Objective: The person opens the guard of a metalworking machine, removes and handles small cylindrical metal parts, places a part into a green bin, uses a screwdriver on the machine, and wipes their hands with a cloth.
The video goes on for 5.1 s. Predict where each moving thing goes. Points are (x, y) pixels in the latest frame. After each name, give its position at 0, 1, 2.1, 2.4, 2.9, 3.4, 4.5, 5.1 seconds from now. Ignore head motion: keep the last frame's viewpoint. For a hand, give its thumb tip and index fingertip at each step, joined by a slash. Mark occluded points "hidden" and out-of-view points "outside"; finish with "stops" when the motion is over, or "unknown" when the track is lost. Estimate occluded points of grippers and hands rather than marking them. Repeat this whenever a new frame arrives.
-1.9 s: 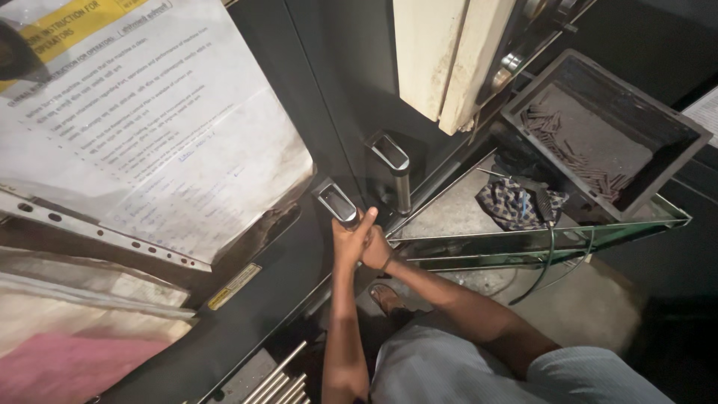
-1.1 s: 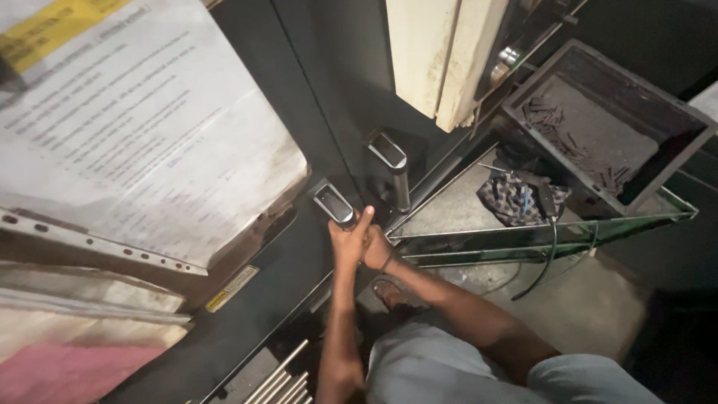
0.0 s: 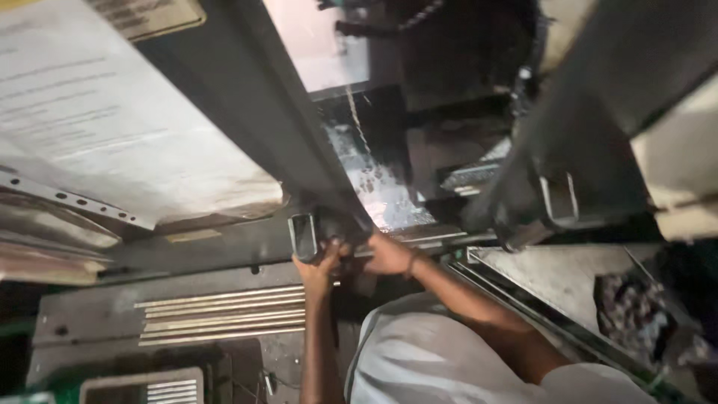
sliding guard door with instruction sheets: (157, 146) (45, 205) (96, 214) (96, 214) (96, 214) (68, 197) (42, 208) (48, 211)
plain dark sliding guard door: (572, 135) (572, 135) (572, 135) (572, 135) (524, 182) (515, 199) stops
shiny cylindrical metal sleeve: hidden hidden (307, 244) (190, 296) (133, 282) (143, 283) (145, 289) (148, 288)
left hand: (331, 242)/(317, 243) (260, 270)/(238, 288) (317, 238)/(313, 224) (191, 295)/(178, 285) (122, 288)/(124, 273) (137, 287)/(142, 272) (133, 295)/(144, 278) (136, 295)/(146, 279)

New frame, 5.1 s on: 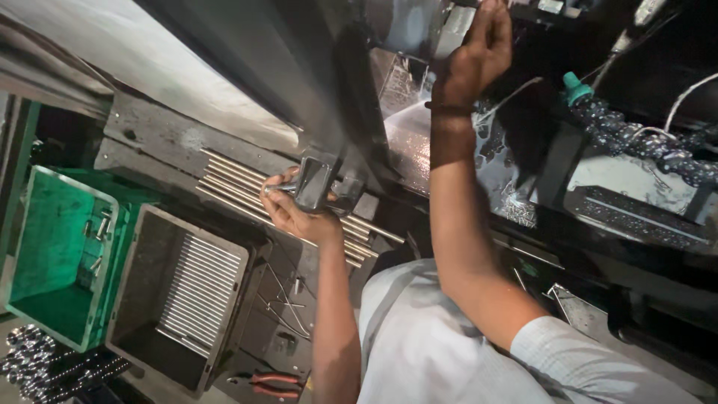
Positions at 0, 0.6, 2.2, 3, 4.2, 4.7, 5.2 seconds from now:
sliding guard door with instruction sheets: (224, 73) (231, 81) (253, 96) (461, 126) (425, 190) hidden hidden
shiny cylindrical metal sleeve: (280, 187) (283, 190) (307, 190) (537, 244) hidden hidden hidden
blue checkered cloth: outside outside outside outside (647, 387) outside outside
left hand: (270, 192)/(279, 175) (272, 195)/(285, 177) (297, 192)/(315, 178) (537, 250)/(553, 248) (495, 168)/(464, 162) unknown
right hand: (491, 4)/outside (507, 17)/(493, 6) unknown

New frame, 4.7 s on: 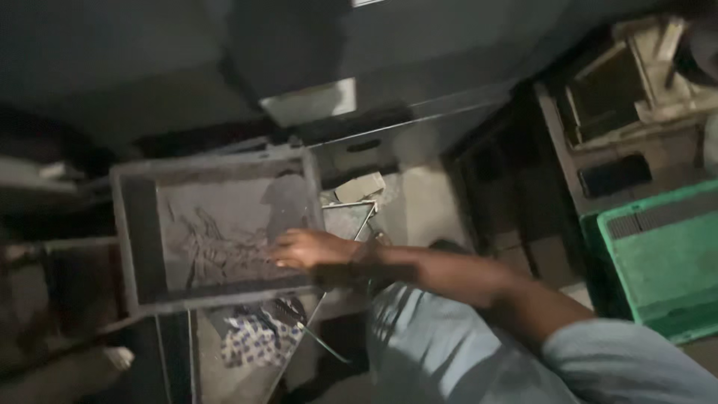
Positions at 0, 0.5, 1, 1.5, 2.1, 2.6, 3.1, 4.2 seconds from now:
sliding guard door with wet window: (280, 39) (280, 39) outside outside outside outside outside outside
shiny cylindrical metal sleeve: hidden hidden outside outside outside (187, 2) (303, 29) outside
small metal pin blank: hidden hidden hidden (453, 133) outside hidden hidden hidden
right hand: (282, 279)/(271, 271) (269, 287)/(272, 284) (337, 237)/(331, 235) (457, 140)/(436, 132) outside outside unknown

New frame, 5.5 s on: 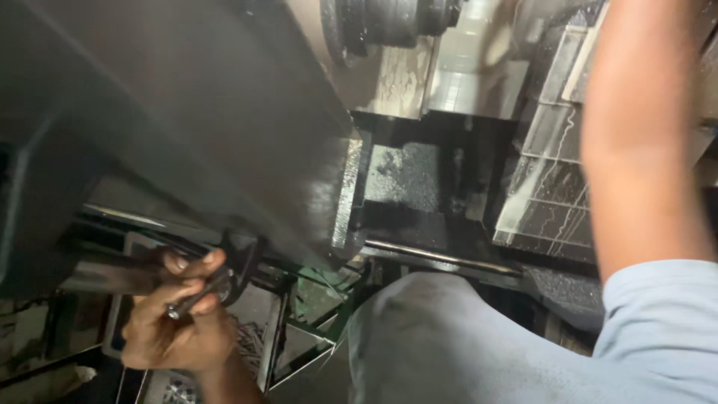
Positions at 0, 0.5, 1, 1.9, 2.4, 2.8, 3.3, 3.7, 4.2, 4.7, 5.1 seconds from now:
sliding guard door with wet window: (168, 135) (174, 146) (189, 133) (376, 142) (363, 165) hidden hidden hidden hidden hidden hidden
shiny cylindrical metal sleeve: (200, 295) (204, 294) (199, 260) (618, 349) (679, 341) (351, 331) outside outside outside outside outside
blue checkered cloth: (179, 391) (179, 391) (179, 391) (179, 391) (179, 391) (179, 391) (179, 391) (194, 351) (187, 364) (196, 366) (196, 366)
air blow gun with hose: hidden hidden hidden hidden hidden hidden (181, 368) (181, 368) (181, 368) (208, 327) outside
left hand: (201, 276)/(189, 274) (212, 286)/(199, 275) (208, 258)/(196, 245) (644, 365)/(656, 349) (693, 348)/(696, 338) (355, 338)/(356, 324) outside outside outside outside outside

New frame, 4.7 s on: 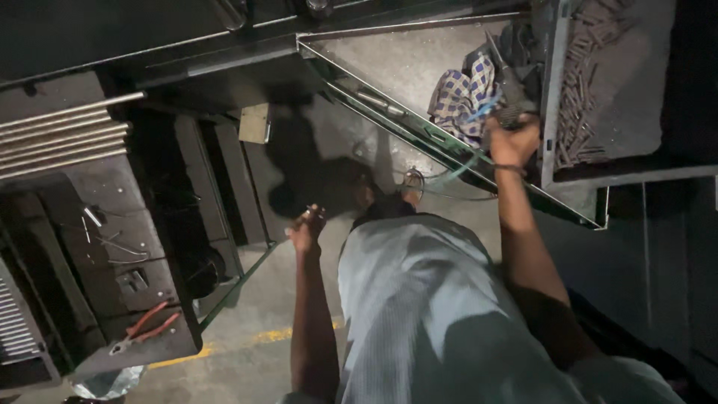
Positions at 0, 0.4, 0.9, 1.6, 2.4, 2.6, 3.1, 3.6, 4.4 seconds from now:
shiny cylindrical metal sleeve: (311, 212) (318, 192) (306, 179) hidden hidden hidden (323, 127) (434, 181) (543, 356)
air blow gun with hose: (510, 95) (508, 124) (401, 194) (402, 189) (400, 190) (398, 176) (499, 102) (481, 142) hidden
left hand: (313, 199)/(314, 204) (303, 176)/(309, 174) (290, 171)/(298, 166) (324, 199)/(314, 181) (325, 206)/(319, 191) (315, 184)/(310, 172) (332, 132)/(330, 118) (439, 187)/(446, 168) (546, 360)/(545, 356)
right hand: (490, 111)/(527, 105) (493, 156)/(495, 122) (406, 212)/(402, 206) (404, 210)/(397, 197) (401, 213)/(396, 198) (396, 202)/(396, 197) (473, 100)/(482, 101) (491, 281)/(489, 278) outside

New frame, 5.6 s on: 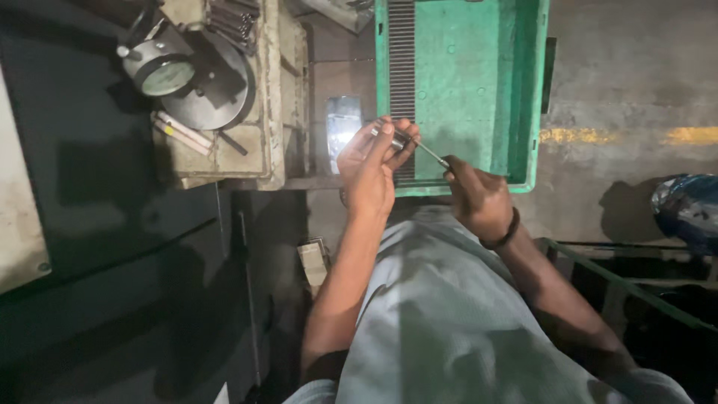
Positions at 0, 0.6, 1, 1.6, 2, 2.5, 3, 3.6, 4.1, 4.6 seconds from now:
shiny cylindrical metal sleeve: (386, 137) (358, 147) (421, 175) (336, 232) (336, 262) (331, 253) (333, 250) (340, 262) (353, 273) (344, 255)
small machined metal pin: (402, 134) (426, 160) (439, 174) (273, 105) (219, 83) (226, 80) (221, 82) (338, 105) (407, 119) hidden
thin screwdriver-like tool: (438, 159) (470, 136) hidden hidden hidden hidden hidden hidden hidden hidden
left hand: (388, 128)/(390, 123) (365, 138)/(363, 133) (432, 174)/(430, 164) (344, 228)/(336, 220) (333, 245)/(333, 246) (330, 236)/(330, 236) (334, 232)/(335, 235) (336, 246)/(338, 243) (357, 256)/(355, 255) (350, 237)/(347, 238)
right hand: (451, 174)/(447, 158) (466, 145)/(473, 152) (450, 181)/(451, 165) (278, 113)/(277, 103) (225, 86)/(227, 80) (227, 82)/(221, 77) (231, 79)/(222, 68) (227, 75)/(231, 69) (424, 129)/(410, 124) (409, 136)/(407, 135)

